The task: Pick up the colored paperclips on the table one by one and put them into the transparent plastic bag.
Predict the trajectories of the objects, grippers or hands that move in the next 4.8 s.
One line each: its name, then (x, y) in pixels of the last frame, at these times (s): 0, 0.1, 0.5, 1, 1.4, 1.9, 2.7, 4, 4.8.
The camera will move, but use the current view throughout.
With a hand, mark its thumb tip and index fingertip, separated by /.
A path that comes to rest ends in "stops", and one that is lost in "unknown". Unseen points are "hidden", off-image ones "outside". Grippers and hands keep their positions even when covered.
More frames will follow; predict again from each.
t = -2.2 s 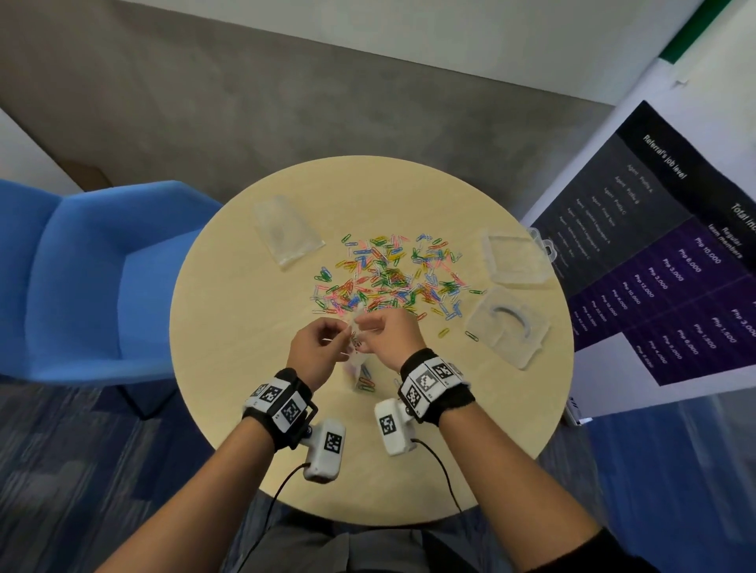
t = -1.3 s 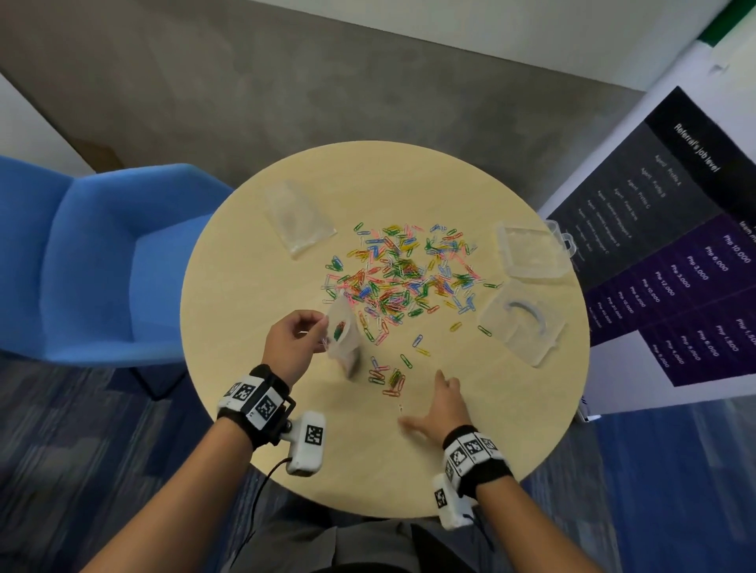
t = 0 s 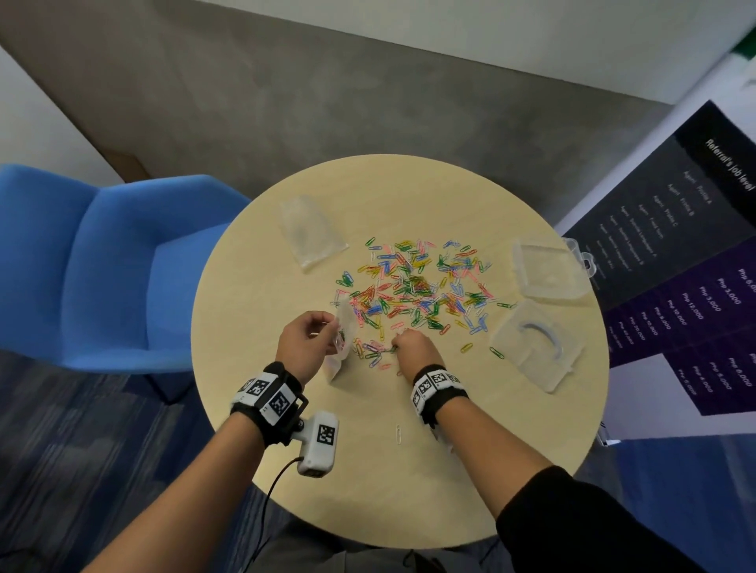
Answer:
small transparent plastic bag: (340, 338) (346, 341) (368, 345) (372, 354) (368, 333) (358, 335) (377, 343) (281, 317) (352, 335)
left hand: (334, 320)/(335, 325) (338, 321)/(340, 326) (365, 325)/(365, 330) (372, 319)/(371, 324) (353, 315)/(354, 319) (348, 319)/(348, 323) (374, 323)/(373, 327) (257, 305)/(260, 303) (342, 316)/(345, 319)
right hand: (403, 350)/(397, 348) (408, 345)/(404, 342) (403, 301)/(399, 290) (381, 330)/(369, 326) (424, 310)/(423, 301) (381, 366)/(391, 331) (431, 313)/(431, 306) (343, 336)/(335, 314) (420, 327)/(414, 324)

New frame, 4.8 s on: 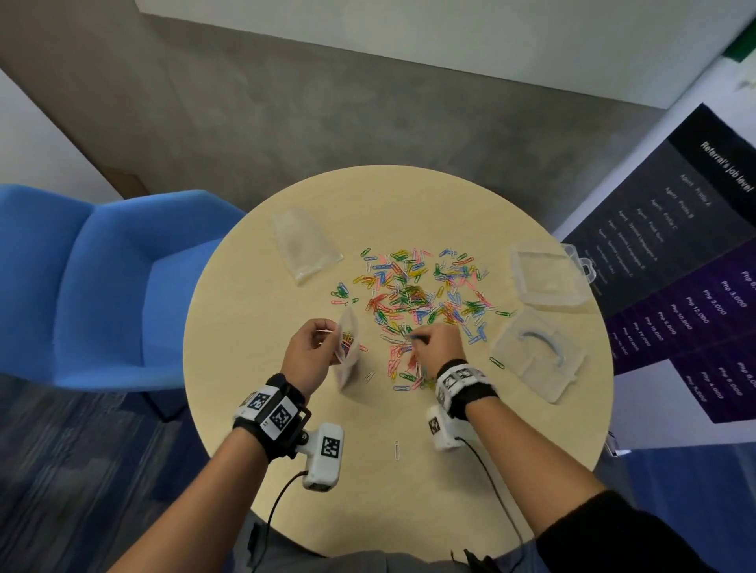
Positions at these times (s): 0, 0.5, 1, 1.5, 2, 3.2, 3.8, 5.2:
small transparent plastic bag: (346, 348) (362, 355) (357, 364) (336, 351) (342, 352) (339, 351) (298, 343) (347, 363)
left hand: (336, 329)/(338, 332) (360, 330)/(362, 334) (351, 335)/(352, 339) (320, 332)/(322, 334) (334, 333)/(336, 337) (327, 328)/(328, 332) (273, 329)/(276, 330) (345, 343)/(346, 347)
right hand: (417, 338)/(411, 335) (374, 331)/(371, 326) (356, 340)/(351, 347) (395, 377)/(416, 335) (418, 362)/(407, 361) (358, 319)/(354, 311) (333, 327)/(317, 305) (425, 366)/(423, 361)

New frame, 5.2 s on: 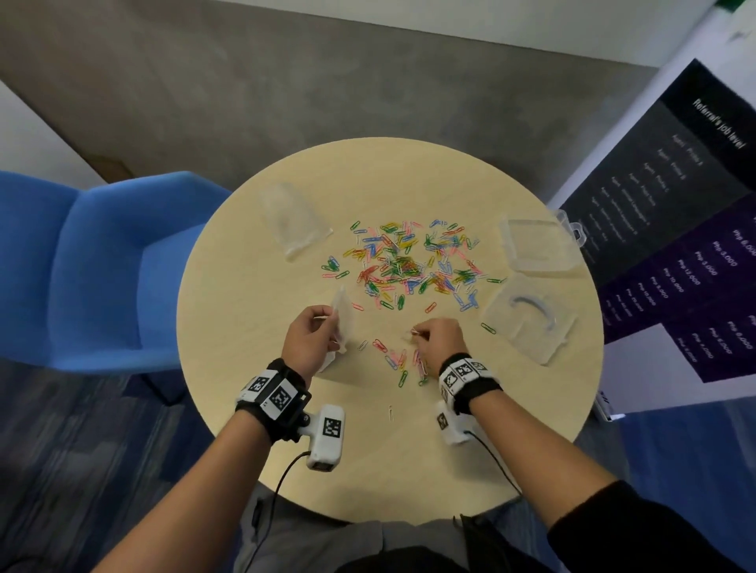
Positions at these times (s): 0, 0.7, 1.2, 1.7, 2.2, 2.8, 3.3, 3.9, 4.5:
small transparent plastic bag: (338, 331) (355, 346) (330, 325) (341, 322) (343, 321) (338, 323) (352, 334) (355, 339) (346, 329)
left hand: (334, 311)/(336, 316) (354, 316)/(357, 319) (312, 305)/(314, 307) (331, 302)/(334, 303) (336, 301)/(337, 302) (327, 301)/(329, 302) (349, 311)/(351, 316) (349, 314)/(350, 316) (335, 306)/(338, 309)
right hand: (417, 333)/(415, 328) (366, 323)/(358, 321) (357, 368)/(347, 341) (408, 372)/(405, 343) (378, 418)/(406, 347) (405, 382)/(398, 368) (407, 313)/(404, 309) (372, 304)/(360, 300) (407, 365)/(396, 343)

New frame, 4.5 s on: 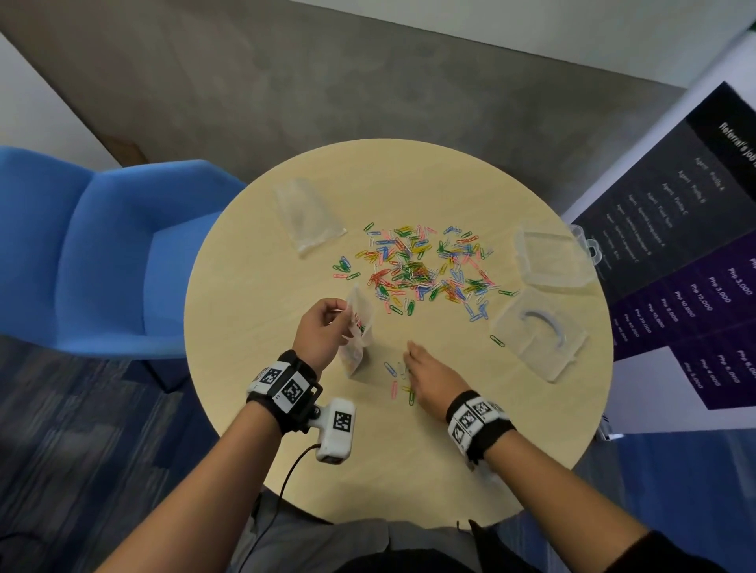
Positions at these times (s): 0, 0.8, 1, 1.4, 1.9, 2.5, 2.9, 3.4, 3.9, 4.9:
small transparent plastic bag: (356, 332) (359, 331) (359, 330) (360, 328) (354, 332) (323, 315) (332, 313) (328, 315) (339, 318) (364, 312)
left hand: (346, 308)/(349, 312) (351, 313)/(354, 314) (350, 311)/(353, 314) (354, 307)/(355, 312) (347, 302)/(348, 306) (309, 296)/(311, 299) (322, 295)/(324, 297) (318, 299)/(319, 302) (336, 296)/(337, 299) (349, 295)/(350, 298)
right hand: (414, 373)/(403, 348) (392, 374)/(395, 371) (406, 369)/(403, 368) (430, 339)/(431, 340) (358, 304)/(351, 301) (342, 370)/(334, 335) (420, 378)/(406, 360) (397, 303)/(408, 273) (429, 287)/(430, 284) (414, 278)/(416, 262)

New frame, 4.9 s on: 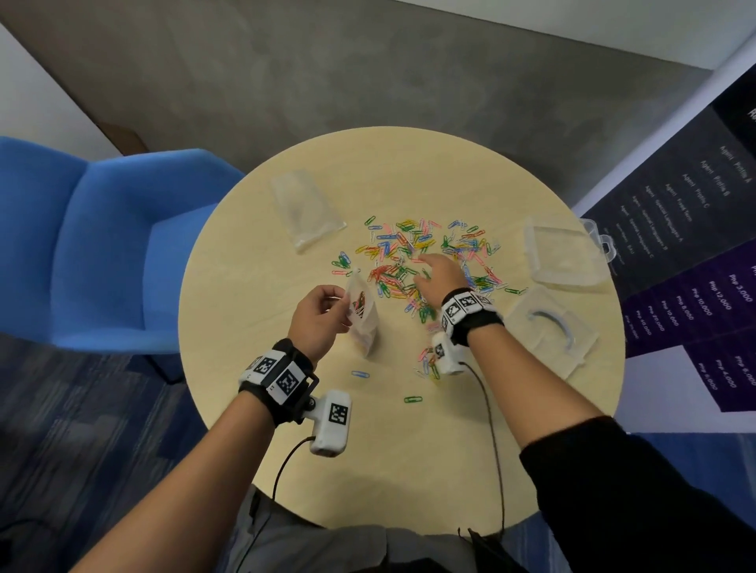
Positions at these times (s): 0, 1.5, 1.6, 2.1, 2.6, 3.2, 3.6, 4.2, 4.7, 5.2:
small transparent plastic bag: (361, 314) (375, 326) (372, 326) (353, 318) (353, 314) (356, 316) (361, 320) (382, 321) (393, 307) (391, 306)
blue paperclip: (360, 375) (360, 375) (360, 375) (388, 353) (412, 334) stops
left hand: (346, 296)/(348, 299) (373, 301)/(372, 305) (367, 299)/(366, 303) (331, 296)/(332, 300) (334, 297)/(335, 300) (345, 297)/(347, 301) (352, 300)/(354, 303) (383, 289)/(383, 294) (390, 286)/(392, 288) (383, 285)/(383, 287)
right hand: (416, 276)/(418, 259) (391, 310)/(370, 305) (384, 307)/(366, 301) (371, 404)/(355, 374) (410, 343)/(410, 312) (439, 414)/(420, 391) (440, 337)/(435, 336) (389, 294)/(384, 293) (468, 277)/(482, 264) (438, 278)/(458, 251)

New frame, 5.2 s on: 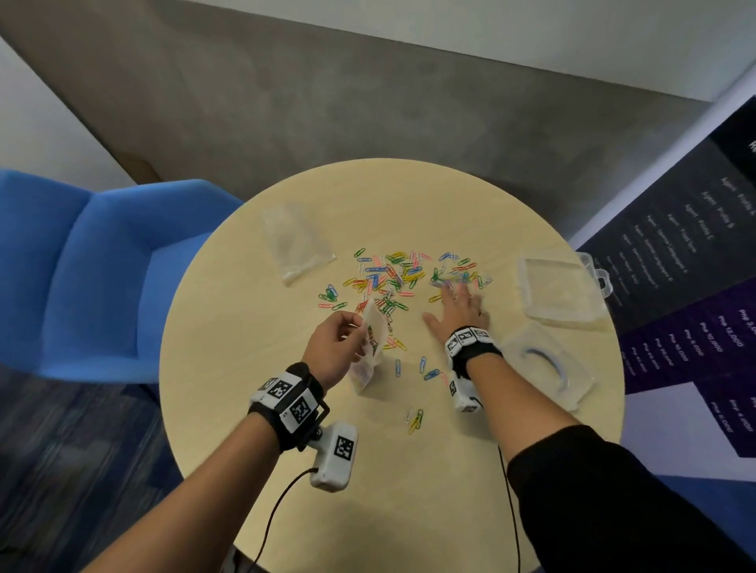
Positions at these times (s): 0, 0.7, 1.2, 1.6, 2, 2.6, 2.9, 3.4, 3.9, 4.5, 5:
small transparent plastic bag: (370, 346) (368, 346) (378, 336) (369, 317) (361, 314) (373, 324) (373, 332) (368, 345) (370, 331) (346, 312) (350, 316)
left hand: (362, 325)/(363, 327) (368, 322)/(369, 324) (381, 299)/(380, 306) (359, 295)/(361, 297) (353, 292)/(353, 296) (366, 306)/(366, 310) (371, 310)/(370, 316) (363, 315)/(364, 320) (367, 303)/(366, 306) (333, 291)/(334, 294) (343, 301)/(343, 305)
right hand: (426, 313)/(447, 284) (424, 318)/(423, 317) (390, 305)/(380, 316) (447, 270)/(463, 257) (423, 280)/(436, 262) (440, 319)/(441, 312) (406, 298)/(400, 289) (380, 323)/(364, 321) (403, 301)/(385, 301) (382, 275)/(396, 253) (408, 294)/(402, 298)

